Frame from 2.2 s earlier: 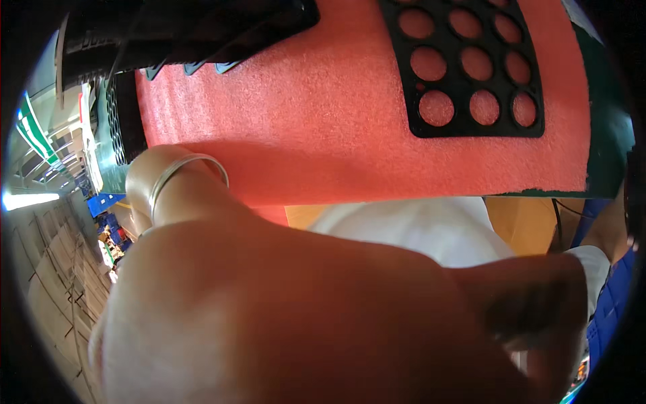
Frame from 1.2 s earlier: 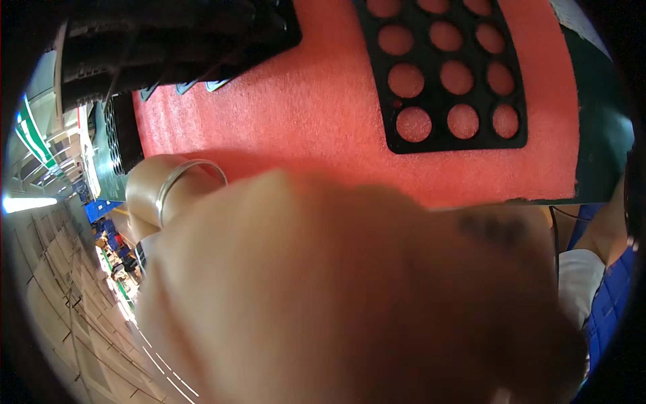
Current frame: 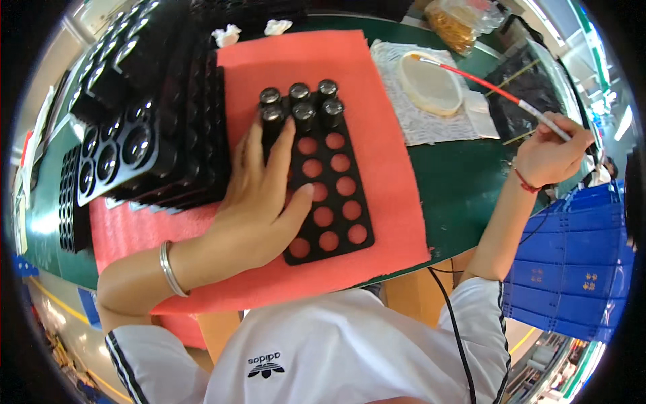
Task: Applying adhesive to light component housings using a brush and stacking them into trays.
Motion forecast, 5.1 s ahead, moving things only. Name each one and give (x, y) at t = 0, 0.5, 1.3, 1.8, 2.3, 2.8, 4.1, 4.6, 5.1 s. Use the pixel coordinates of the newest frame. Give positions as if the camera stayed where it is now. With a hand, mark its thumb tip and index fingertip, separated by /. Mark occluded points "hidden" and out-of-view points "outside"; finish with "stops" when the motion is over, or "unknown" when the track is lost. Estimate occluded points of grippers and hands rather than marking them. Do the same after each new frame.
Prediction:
red-handled brush: (500, 92) (507, 100) (509, 117) (450, 146) (441, 137) (481, 97) (461, 99) (497, 28) (509, 94)
black cylindrical light housing: (272, 120) (291, 145) (320, 163) (321, 164) (325, 160) (349, 205) (166, 75) stops
left hand: (300, 190)/(286, 122) (272, 178)/(289, 132) (314, 193)/(312, 148) (320, 191)/(310, 159) (314, 180)/(323, 152) (331, 239)/(338, 193) (148, 121)/(101, 58) (321, 248)/(315, 170) (319, 200)/(311, 128)
right hand: (590, 136)/(557, 116) (570, 111)/(539, 109) (576, 106)/(556, 121) (562, 106)/(533, 125) (555, 102)/(526, 122) (558, 92)/(543, 108) (552, 95)/(535, 108) (566, 103)/(539, 76) (575, 128)/(542, 116)

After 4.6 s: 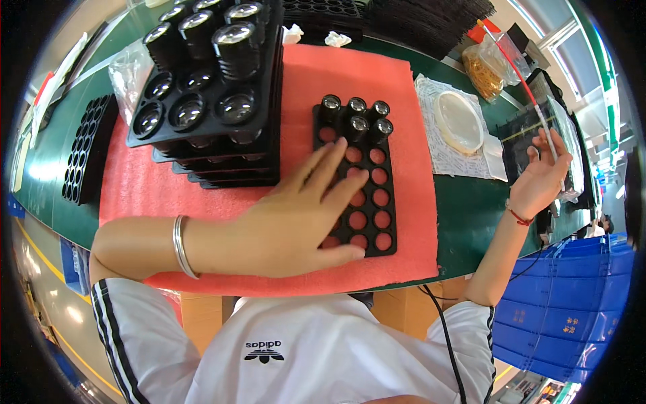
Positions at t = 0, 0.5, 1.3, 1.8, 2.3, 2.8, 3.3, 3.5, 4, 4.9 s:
red-handled brush: (525, 86) (524, 143) (517, 156) (500, 142) (473, 167) (465, 157) (466, 153) (471, 145) (469, 156) (511, 108)
black cylindrical light housing: (356, 128) (356, 129) (378, 139) (364, 144) (367, 152) stops
left hand: (351, 248)/(360, 177) (353, 206)/(359, 140) (360, 180)/(377, 137) (360, 163)/(354, 134) (375, 176)/(368, 147) (376, 180)/(371, 152) (372, 178)/(377, 148) (371, 177)/(378, 146) (380, 179)/(374, 154) (373, 175)/(377, 147)
right hand: (570, 157)/(552, 131) (574, 178)/(548, 165) (568, 166)/(539, 169) (582, 170)/(555, 174) (572, 162)/(542, 172) (562, 157)/(534, 166) (557, 150)/(533, 161) (562, 150)/(539, 161) (562, 160)/(539, 160) (578, 167)/(560, 156)

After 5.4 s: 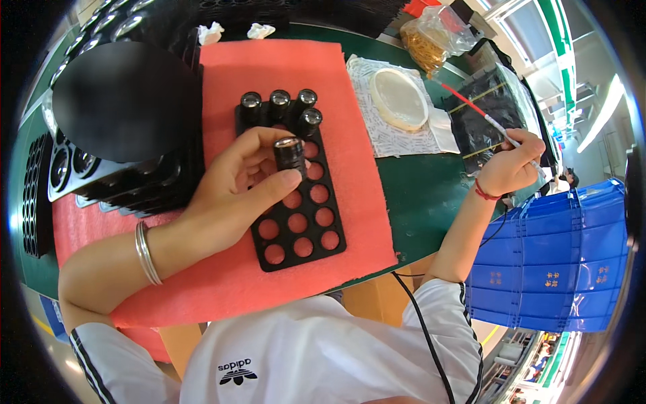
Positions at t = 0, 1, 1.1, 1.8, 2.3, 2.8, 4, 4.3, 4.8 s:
red-handled brush: (482, 114) (463, 127) (463, 126) (456, 117) (447, 130) (439, 116) (442, 108) stops
black cylindrical light housing: (290, 157) (290, 157) (290, 157) (293, 155) (298, 156) (302, 159) (87, 93) (100, 84) (100, 85)
left hand: (298, 178)/(296, 144) (298, 180)/(295, 146) (299, 180)/(296, 147) (300, 180)/(300, 146) (306, 179)/(302, 149) (307, 183)/(304, 152) (89, 133)/(73, 91) (102, 119)/(82, 93) (95, 117)/(75, 78)
right hand: (541, 141)/(506, 131) (540, 141)/(498, 138) (539, 138)/(499, 137) (534, 127)/(502, 130) (530, 119)/(509, 132) (523, 112)/(501, 124) stops

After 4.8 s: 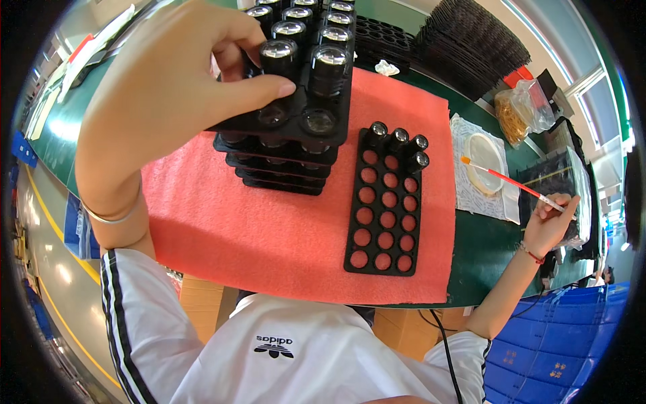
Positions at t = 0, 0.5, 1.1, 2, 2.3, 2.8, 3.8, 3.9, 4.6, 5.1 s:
black cylindrical light housing: (280, 62) (263, 53) stops
black cylindrical light housing: (376, 134) (376, 134) (376, 134) (371, 137) (376, 134) (379, 130) (364, 142) (365, 142) (355, 132) hidden
left hand: (273, 86)/(259, 42) (295, 215)/(286, 157) (373, 244)/(387, 177) (380, 242)/(385, 173) (385, 223)/(383, 150) (388, 204)/(383, 133) (378, 237)/(383, 167) (377, 237)/(384, 168) (386, 218)/(395, 148) (389, 193)/(391, 131)

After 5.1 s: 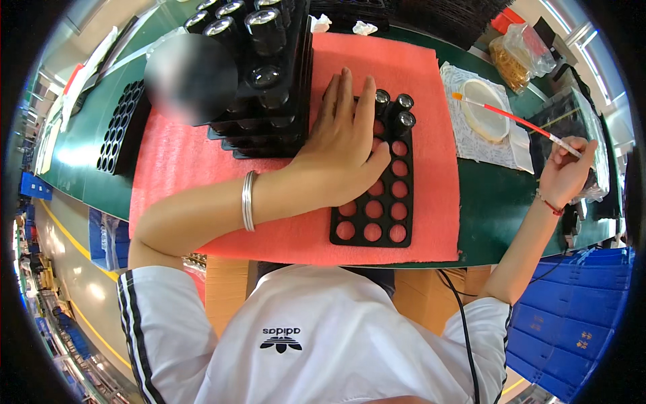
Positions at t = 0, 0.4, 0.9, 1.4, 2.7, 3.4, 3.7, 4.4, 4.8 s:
red-handled brush: (520, 120) (525, 117) (545, 123) (552, 130) (524, 128) (526, 118) (492, 134) (477, 141) (472, 140)
black cylindrical light housing: hidden hidden hidden (408, 176) (386, 186) (377, 144) stops
left hand: (378, 146)/(367, 82) (359, 101)/(365, 76) (340, 78)/(338, 68) (412, 187)/(431, 163) (372, 168)/(389, 187) (364, 137)/(388, 144) stops
right hand: (592, 145)/(573, 147) (594, 146)/(575, 143) (598, 149)/(572, 139) (587, 137)/(568, 135) (574, 140)/(549, 146) (583, 132)/(567, 146) (574, 133)/(552, 144) (565, 136)/(544, 147) (556, 144)/(540, 150)

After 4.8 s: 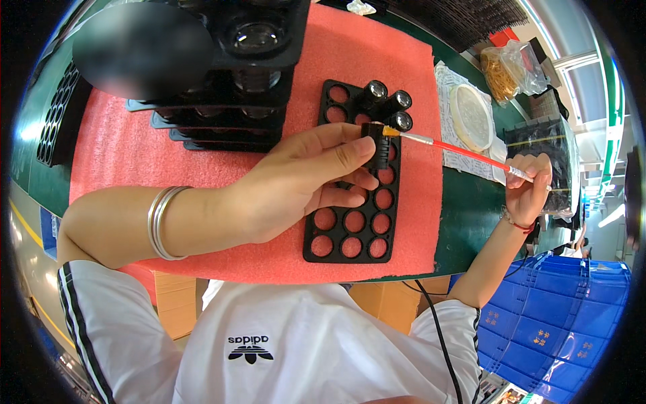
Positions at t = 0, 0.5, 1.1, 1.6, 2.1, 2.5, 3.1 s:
red-handled brush: (461, 150) (466, 153) (520, 132) (517, 129) (519, 128) (517, 103) (522, 139)
black cylindrical light housing: (376, 145) (376, 146) (409, 271) outside outside outside outside
left hand: (370, 141)/(377, 147) (365, 142)/(378, 148) (394, 287)/(395, 256) (127, 26)/outside (134, 16)/outside (352, 277)/(387, 193) (366, 179)/(368, 108)
right hand: (549, 174)/(529, 175) (550, 174)/(532, 176) (567, 166)/(554, 171) (564, 162)/(551, 170) (566, 165)/(553, 171) (563, 160)/(548, 152) (559, 151)/(533, 150)

